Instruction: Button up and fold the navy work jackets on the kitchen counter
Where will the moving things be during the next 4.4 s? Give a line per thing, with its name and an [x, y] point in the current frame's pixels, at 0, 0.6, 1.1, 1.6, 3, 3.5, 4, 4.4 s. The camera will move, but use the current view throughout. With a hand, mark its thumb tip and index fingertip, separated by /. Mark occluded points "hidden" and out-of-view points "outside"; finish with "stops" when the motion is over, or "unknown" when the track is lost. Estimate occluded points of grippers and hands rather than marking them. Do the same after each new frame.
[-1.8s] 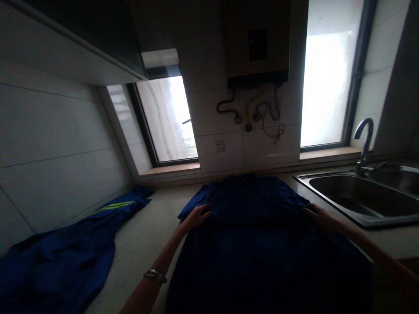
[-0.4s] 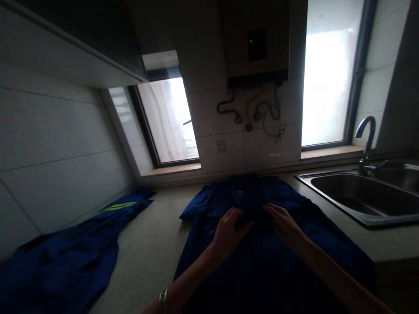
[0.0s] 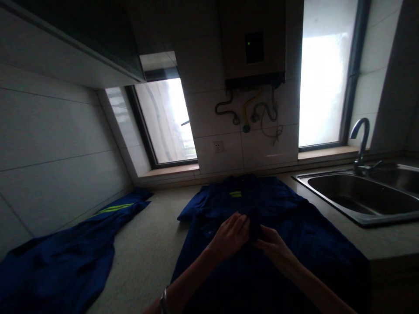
left hand: [248, 233]/[252, 223] [257, 245]/[264, 236] [255, 233]/[259, 238] [256, 235]/[256, 247] unknown
right hand: [251, 243]/[249, 236] [263, 250]/[260, 244] [259, 253]/[259, 265] [260, 259]/[257, 270] [334, 247]/[324, 248] [317, 267]/[308, 269] [278, 262]/[264, 249] [277, 241]/[275, 241]

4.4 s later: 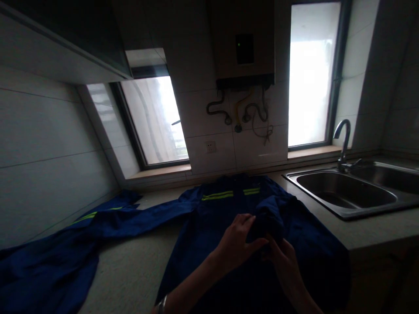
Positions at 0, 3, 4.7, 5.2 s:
navy work jacket with yellow stripes: [247, 242] [249, 236] [246, 234] [246, 233]
left hand: [264, 239]/[259, 219] [259, 215]/[255, 206] [253, 209]/[255, 205] [217, 207]/[215, 203]
right hand: [266, 238]/[264, 238] [268, 198]/[266, 201] unknown

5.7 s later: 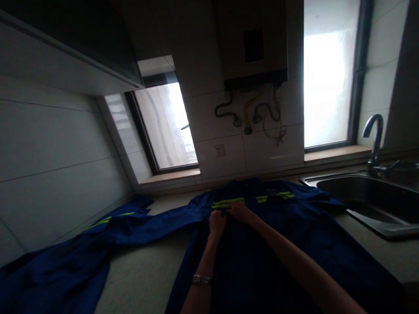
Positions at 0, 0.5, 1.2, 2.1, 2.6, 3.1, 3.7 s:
left hand: [224, 214]/[224, 217] [225, 208]/[223, 208] [227, 211]/[228, 214] [230, 211]/[233, 215] [227, 207]/[228, 212] [224, 206]/[227, 213] [233, 191]/[232, 188]
right hand: [230, 212]/[229, 212] [235, 206]/[229, 205] [232, 210]/[228, 209] [234, 206]/[232, 208] [245, 189]/[242, 190] unknown

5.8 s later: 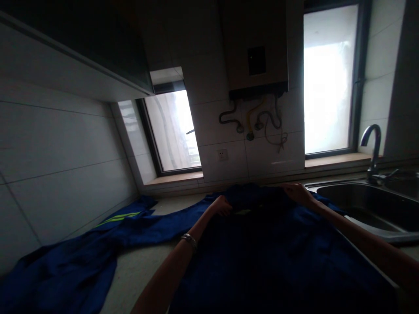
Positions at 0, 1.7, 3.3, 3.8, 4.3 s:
navy work jacket with yellow stripes: [263, 249] [262, 244] [261, 241] [262, 245] [264, 257]
left hand: [231, 209]/[231, 210] [249, 213]/[246, 204] [244, 201]/[246, 201] [250, 209]/[251, 220] [272, 273]/[263, 278]
right hand: [286, 189]/[280, 187] [247, 200]/[248, 199] [254, 199]/[252, 200] [260, 192]/[257, 198] [260, 215]/[258, 212]

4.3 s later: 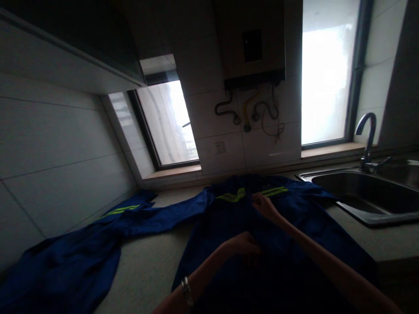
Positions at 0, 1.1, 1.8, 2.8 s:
navy work jacket with yellow stripes: [259, 241] [262, 257] stops
left hand: [266, 254]/[258, 258] [274, 294]/[276, 274] [272, 281]/[277, 281] [255, 237]/[257, 251]
right hand: [255, 203]/[254, 201] [291, 220]/[295, 229] [278, 290]/[275, 275] [284, 211]/[280, 211]

